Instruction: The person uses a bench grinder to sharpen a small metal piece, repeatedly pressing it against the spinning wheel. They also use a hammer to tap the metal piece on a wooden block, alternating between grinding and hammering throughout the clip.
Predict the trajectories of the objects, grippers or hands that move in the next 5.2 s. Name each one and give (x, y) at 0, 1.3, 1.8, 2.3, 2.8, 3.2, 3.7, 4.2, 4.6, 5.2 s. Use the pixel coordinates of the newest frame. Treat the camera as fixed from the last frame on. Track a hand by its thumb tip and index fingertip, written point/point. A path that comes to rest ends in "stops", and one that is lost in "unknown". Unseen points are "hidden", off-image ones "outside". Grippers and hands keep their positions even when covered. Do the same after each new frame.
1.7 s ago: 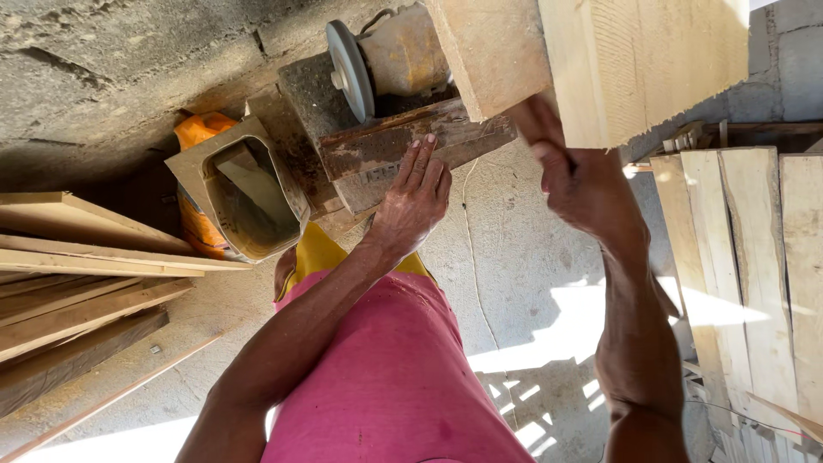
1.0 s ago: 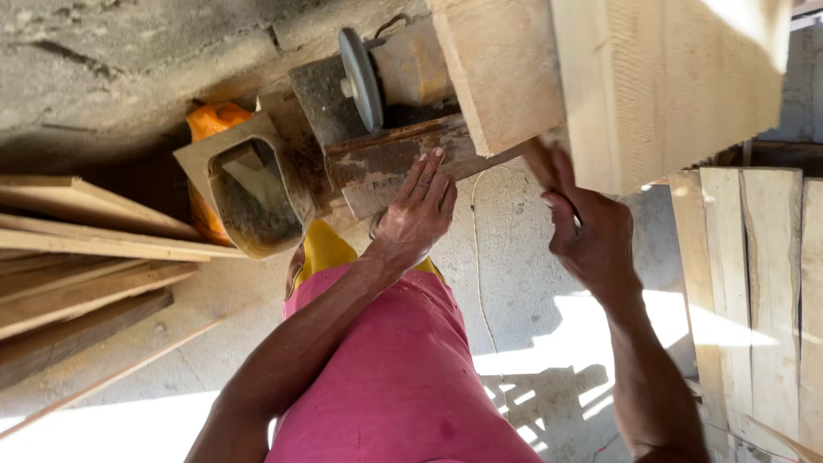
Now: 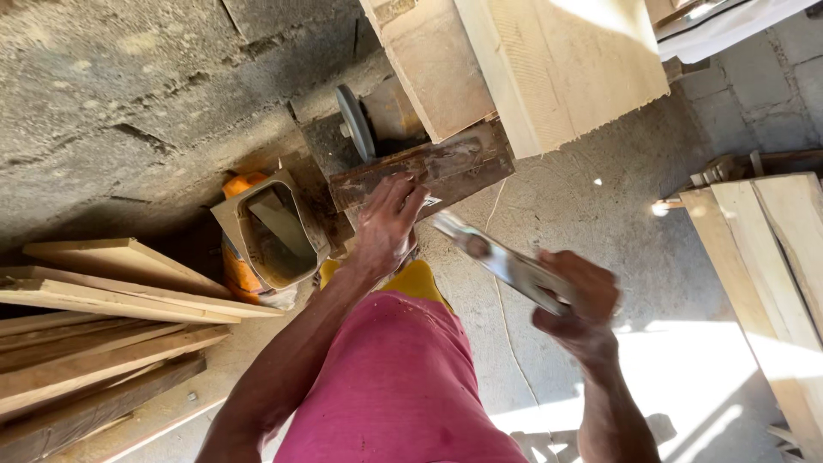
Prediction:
claw hammer with wooden handle: (508, 264) (580, 71) stops
slotted metal planer blade: (430, 202) (349, 176) (351, 175) (389, 161) (348, 174) (337, 180) (385, 163) (374, 167) (340, 178) (328, 178)
left hand: (412, 205)/(425, 189) (325, 184)/(317, 178) (324, 183)/(319, 186) (357, 170)/(355, 171) (321, 184)/(315, 186) (311, 189)/(305, 189) (352, 172)/(352, 174) (340, 175)/(340, 176) (314, 186)/(310, 190) (303, 190)/(297, 191)
right hand: (535, 267)/(529, 250) (374, 170)/(381, 171) (377, 168)/(384, 171) (413, 155)/(417, 158) (372, 169)/(379, 173) (363, 174)/(370, 178) (410, 157)/(414, 162) (400, 159)/(405, 165) (366, 168)/(370, 173) (354, 172)/(360, 176)

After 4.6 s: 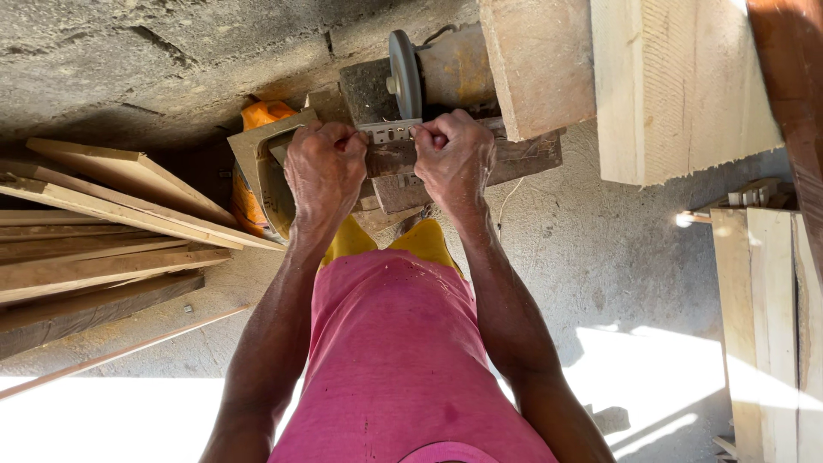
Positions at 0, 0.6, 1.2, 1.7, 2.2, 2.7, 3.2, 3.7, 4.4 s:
slotted metal planer blade: (390, 131) (376, 130) (442, 121) (411, 127) (332, 164) (250, 226) (245, 226) (256, 224) (273, 221)
left hand: (359, 135)/(353, 138) (346, 138)/(339, 136) (402, 124)/(402, 127) (377, 132)/(372, 135) (307, 166)/(298, 159) (236, 214)/(220, 206) (232, 228)/(227, 217) (223, 241)/(219, 231) (239, 228)/(224, 221)
right hand: (421, 127)/(424, 134) (407, 129)/(412, 134) (470, 121)/(473, 129) (441, 122)/(445, 130) (369, 176)/(377, 171) (279, 255)/(273, 251) (260, 233)/(260, 229) (286, 203)/(288, 213) (312, 221)/(304, 215)

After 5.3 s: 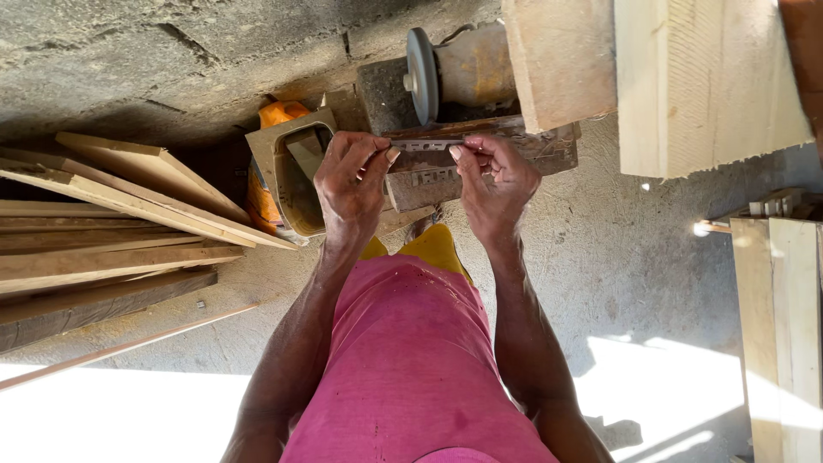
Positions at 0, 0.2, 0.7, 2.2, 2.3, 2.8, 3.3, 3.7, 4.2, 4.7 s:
slotted metal planer blade: (422, 145) (425, 129) (432, 121) (392, 128) (394, 129) (446, 122) (446, 120) (404, 127) (394, 127) (388, 130)
left hand: (394, 151)/(387, 146) (393, 134)/(385, 131) (404, 128)/(395, 128) (363, 136)/(353, 135) (365, 137)/(354, 136) (413, 124)/(409, 125) (413, 122)/(410, 122) (376, 132)/(367, 136) (363, 133)/(354, 134) (356, 135)/(348, 133)
right hand: (461, 144)/(467, 137) (461, 126)/(464, 124) (461, 122)/(465, 128) (424, 127)/(430, 135) (423, 128)/(430, 136) (476, 124)/(487, 126) (476, 121)/(481, 125) (437, 123)/(441, 133) (426, 124)/(428, 134) (422, 127)/(426, 137)

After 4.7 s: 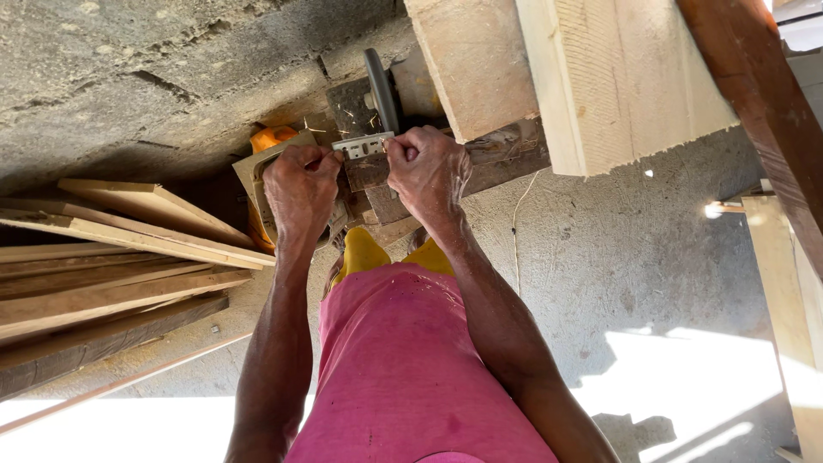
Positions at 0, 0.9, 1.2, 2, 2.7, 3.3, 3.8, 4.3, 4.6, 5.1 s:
slotted metal planer blade: (363, 147) (428, 130) (400, 138) (363, 144) (406, 139) (415, 140) (362, 147) (322, 173) (282, 204) (260, 234)
left hand: (333, 155)/(326, 153) (392, 140)/(389, 139) (362, 140)/(363, 143) (337, 153)/(327, 151) (369, 141)/(371, 143) (376, 142)/(379, 146) (335, 152)/(330, 152) (311, 207)/(302, 210) (297, 250)/(284, 247) (245, 246)/(253, 234)
right hand: (396, 141)/(401, 150) (453, 130)/(466, 131) (432, 131)/(435, 140) (391, 139)/(395, 145) (436, 137)/(440, 143) (446, 133)/(450, 137) (395, 139)/(398, 146) (349, 160)/(341, 147) (287, 197)/(277, 184) (261, 243)/(253, 227)

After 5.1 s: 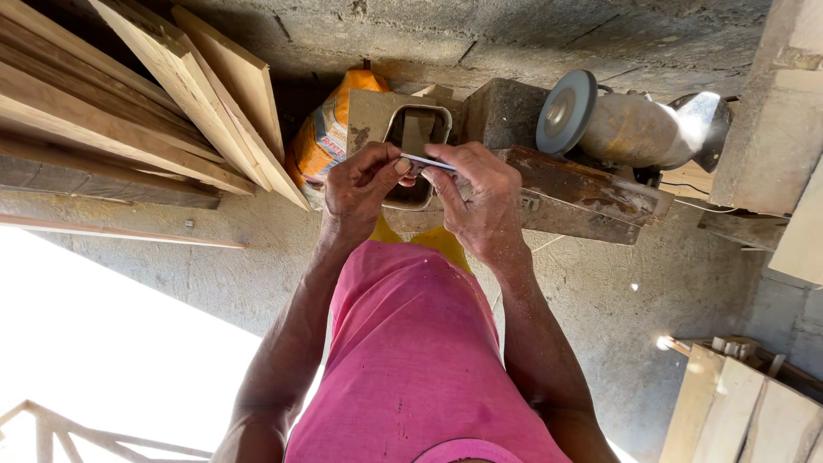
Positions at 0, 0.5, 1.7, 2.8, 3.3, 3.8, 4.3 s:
slotted metal planer blade: (426, 162) (425, 176) (422, 181) (442, 205) (481, 245) (538, 258) (582, 268)
left hand: (401, 164)/(406, 157) (392, 181)/(398, 175) (393, 198)/(390, 181) (421, 198)/(429, 176) (471, 219)/(477, 209) (545, 253)/(558, 246) (571, 254)/(590, 240)
right hand: (430, 171)/(432, 152) (429, 178)/(435, 166) (440, 184)/(438, 171) (454, 191)/(458, 169) (499, 225)/(489, 209) outside (777, 363)/(797, 361)

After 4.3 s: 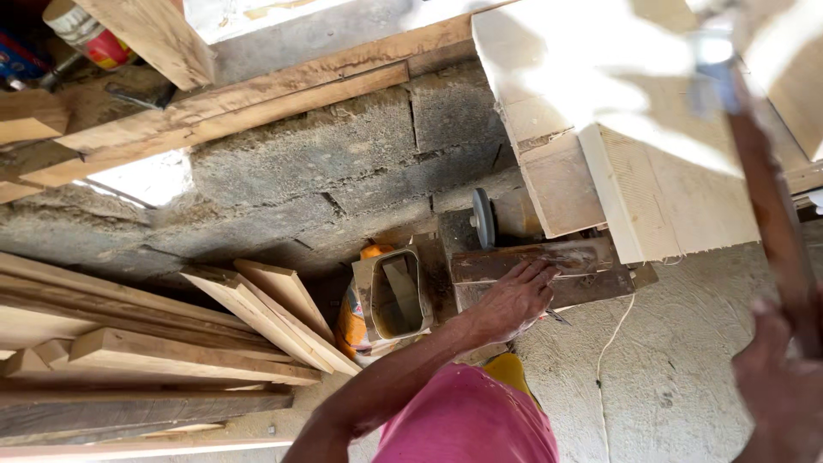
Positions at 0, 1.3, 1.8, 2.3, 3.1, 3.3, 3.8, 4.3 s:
claw hammer with wooden handle: (761, 180) (564, 329) (575, 341) (546, 312) (557, 331) (576, 324) (649, 362) (668, 187)
slotted metal planer blade: (553, 314) (551, 306) (543, 299) (547, 295) (535, 304) (536, 301) (538, 298) hidden
left hand: (536, 306)/(545, 288) (551, 286)/(552, 276) (534, 279)/(537, 271) (536, 281)/(531, 277) (529, 279)/(525, 280) (529, 281)/(523, 281) (526, 279)/(520, 277) (462, 315)/(461, 310)
right hand: (727, 317)/(750, 307) (560, 344)/(530, 348) (551, 339)/(524, 342) (522, 327)/(520, 331) (545, 337)/(540, 340) (571, 345)/(568, 340) (647, 378)/(644, 378) (644, 243)/(655, 221)

